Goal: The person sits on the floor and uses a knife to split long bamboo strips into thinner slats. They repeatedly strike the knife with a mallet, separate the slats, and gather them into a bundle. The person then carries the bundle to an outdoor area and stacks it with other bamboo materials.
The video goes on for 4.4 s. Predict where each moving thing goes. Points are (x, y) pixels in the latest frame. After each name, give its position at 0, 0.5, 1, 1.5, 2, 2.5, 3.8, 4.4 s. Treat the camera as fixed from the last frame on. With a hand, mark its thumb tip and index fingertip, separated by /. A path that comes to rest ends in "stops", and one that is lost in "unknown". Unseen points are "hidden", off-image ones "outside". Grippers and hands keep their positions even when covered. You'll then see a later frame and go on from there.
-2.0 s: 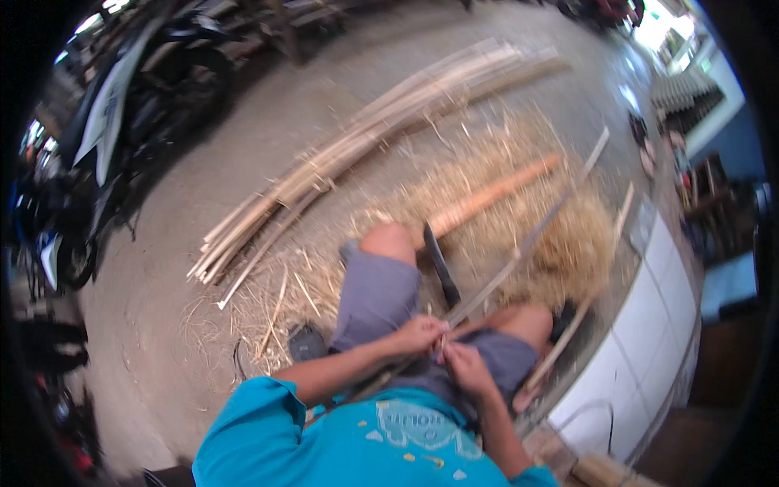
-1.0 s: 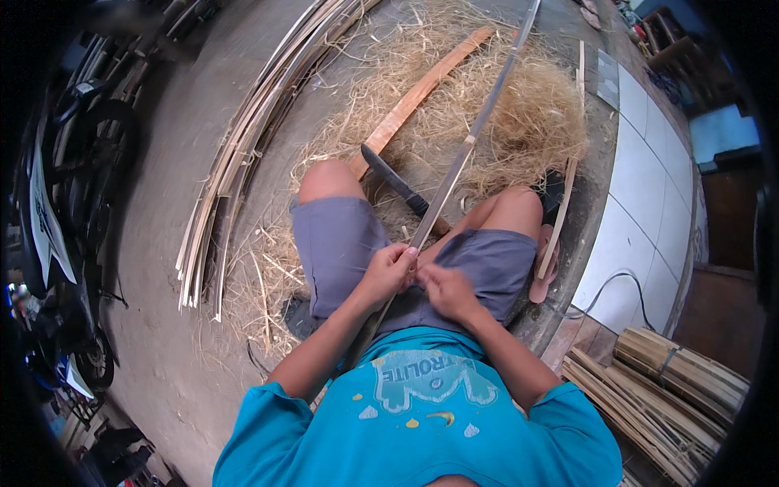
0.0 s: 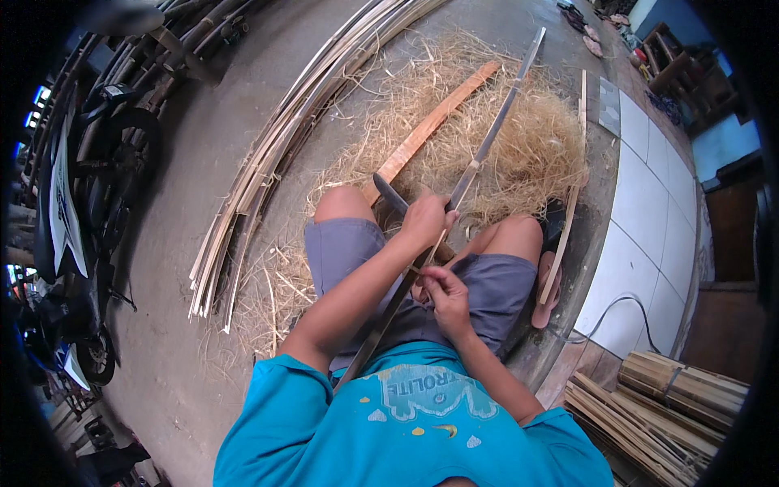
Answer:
thin tied bunch of dark bamboo strips: (453, 207) (455, 204) (460, 202) (459, 202) (460, 204) (461, 211) (189, 190) (204, 190)
left hand: (456, 214)/(445, 203) (455, 213)/(440, 205) (459, 213)/(445, 213) (457, 215)/(442, 218) (460, 220)/(445, 214) (458, 223)/(445, 214) (189, 284)/(182, 296) (190, 242)/(184, 246)
right hand: (427, 279)/(423, 269) (442, 270)/(444, 265) (442, 270)/(445, 262) (443, 278)/(446, 270) (444, 274)/(440, 267) (442, 270)/(439, 265) (217, 146)/(224, 124) (258, 218)/(269, 221)

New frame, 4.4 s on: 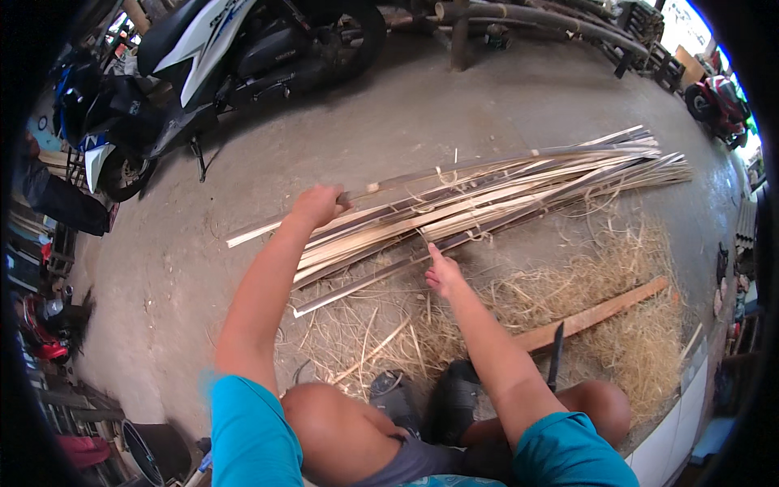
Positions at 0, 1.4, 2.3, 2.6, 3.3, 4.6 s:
large bundle of long bamboo slats: (456, 207) (441, 131) hidden (701, 125) hidden hidden
left hand: (357, 208)/(342, 202) (321, 161)/(283, 154) unknown
right hand: (433, 248)/(435, 256) (400, 146)/(364, 134) (622, 354)/(548, 391) (698, 195)/(633, 165) unknown

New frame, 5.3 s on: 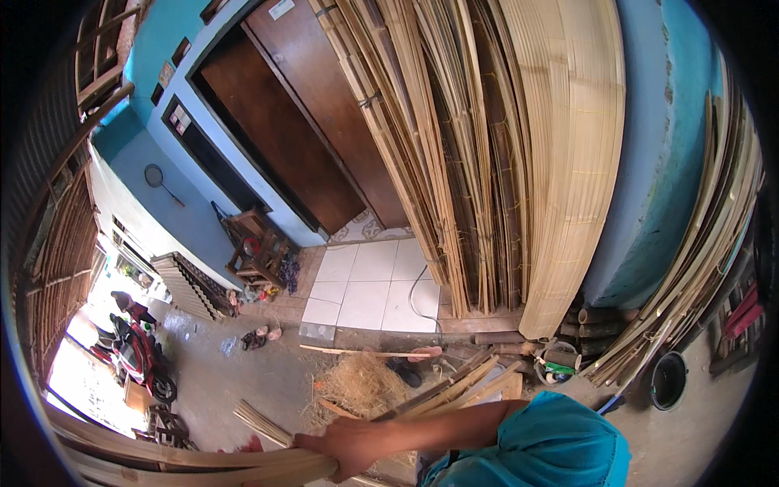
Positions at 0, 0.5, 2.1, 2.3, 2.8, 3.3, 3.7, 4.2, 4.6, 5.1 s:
large bundle of long bamboo slats: (274, 468) (256, 427) (402, 158) (417, 143) (430, 142) (455, 153) (457, 170) (497, 233) (479, 262) (371, 326)
left hand: (259, 451)/(208, 426) (220, 440)/(206, 405) (414, 205)/(410, 193) (429, 186)/(424, 179) (432, 167)/(422, 163) (438, 175)/(430, 177) (462, 175)/(443, 169) (462, 288)/(483, 291) (458, 301)/(471, 308) (352, 347)/(370, 363)
right hand: (339, 477)/(293, 444) (299, 451)/(260, 404) (406, 240)/(430, 218) (421, 222)/(443, 205) (477, 180)/(499, 178) (480, 171)/(468, 177) (453, 166)/(441, 191) (461, 202)/(470, 230) (455, 216)/(460, 248) (357, 278)/(352, 309)

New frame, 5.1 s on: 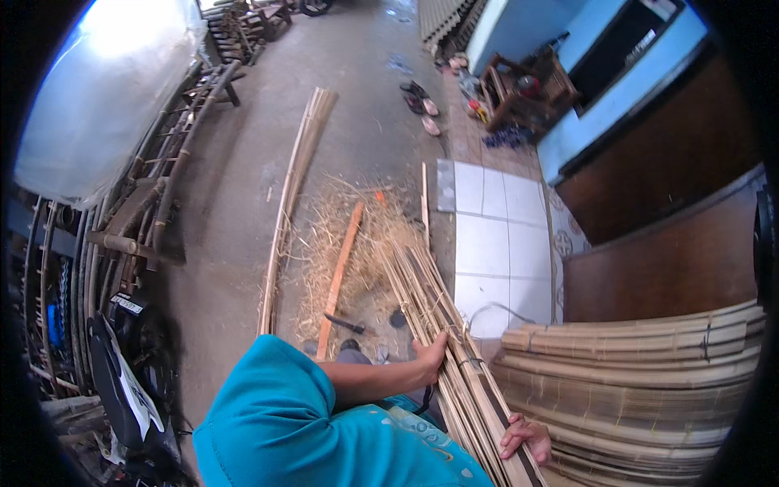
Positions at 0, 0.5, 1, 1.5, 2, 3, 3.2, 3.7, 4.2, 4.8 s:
large bundle of long bamboo slats: (481, 408) (450, 228) (409, 67) (361, 14) outside outside outside outside outside outside
left hand: (447, 334)/(424, 341) (419, 163)/(399, 181) (380, 44)/(362, 66) outside/(331, 12) outside outside outside outside outside outside
right hand: (544, 458)/(509, 432) (546, 279)/(506, 246) (493, 69)/(460, 54) (419, 21)/(399, 27) (413, 1)/(399, 5) unknown

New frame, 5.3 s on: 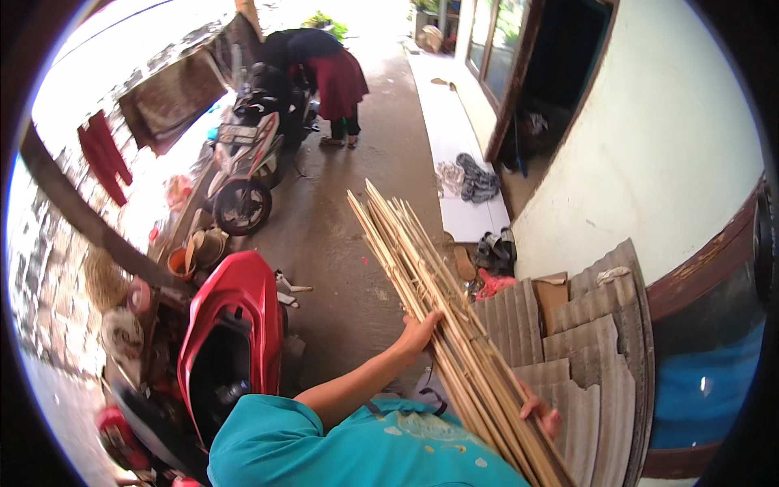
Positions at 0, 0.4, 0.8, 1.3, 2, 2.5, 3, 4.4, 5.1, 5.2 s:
large bundle of long bamboo slats: (477, 375) (486, 225) (482, 140) (463, 84) (443, 47) (423, 32) (413, 22) (387, 8) (379, 4) (378, 4)
left hand: (440, 311)/(416, 317) (455, 198)/(436, 210) (458, 124)/(443, 141) (446, 77)/(437, 92) (430, 47)/(425, 57) (414, 32)/(410, 40) (404, 25)/(401, 30) (380, 10)/(378, 14) (374, 6)/(373, 11) (375, 6)/(374, 11)
right hand: (564, 405)/(524, 417) (550, 231)/(523, 240) (531, 132)/(512, 140) (492, 73)/(477, 78) (465, 35)/(455, 40) (444, 22)/(436, 27) (427, 13)/(421, 16) (396, 1)/(391, 4) outside/(382, 0) outside

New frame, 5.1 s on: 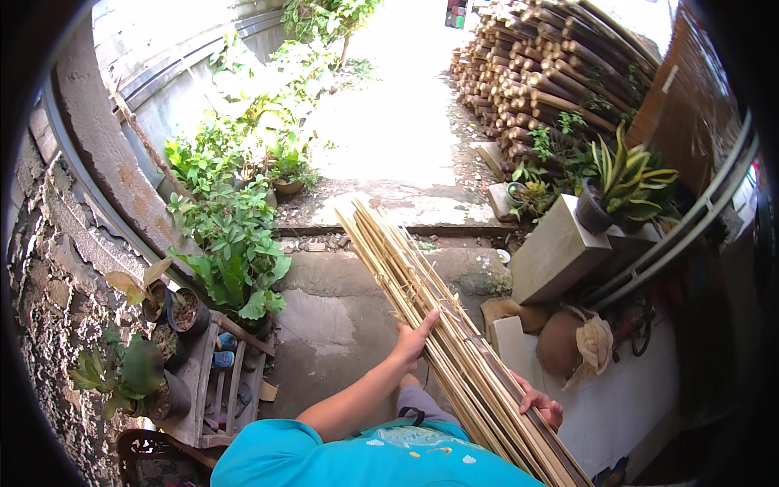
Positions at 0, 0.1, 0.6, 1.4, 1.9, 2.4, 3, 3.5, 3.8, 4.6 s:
large bundle of long bamboo slats: (475, 377) (469, 332) (450, 156) (431, 78) (431, 32) (429, 14) (442, 7) (445, 7) (450, 6) (482, 23)
left hand: (436, 312)/(420, 317) (435, 273)/(422, 284) (418, 135)/(405, 157) (418, 78)/(414, 93) (413, 38)/(422, 45) (412, 24)/(421, 28) (421, 15)/(430, 17) (424, 12)/(431, 16) (431, 11)/(437, 15) (479, 26)/(474, 31)
right hand: (559, 401)/(523, 409) (549, 349)/(515, 358) (504, 142)/(481, 153) (460, 60)/(446, 64) (439, 17)/(435, 21) (424, 1)/(425, 4) outside outside outside (492, 18)/(487, 18)

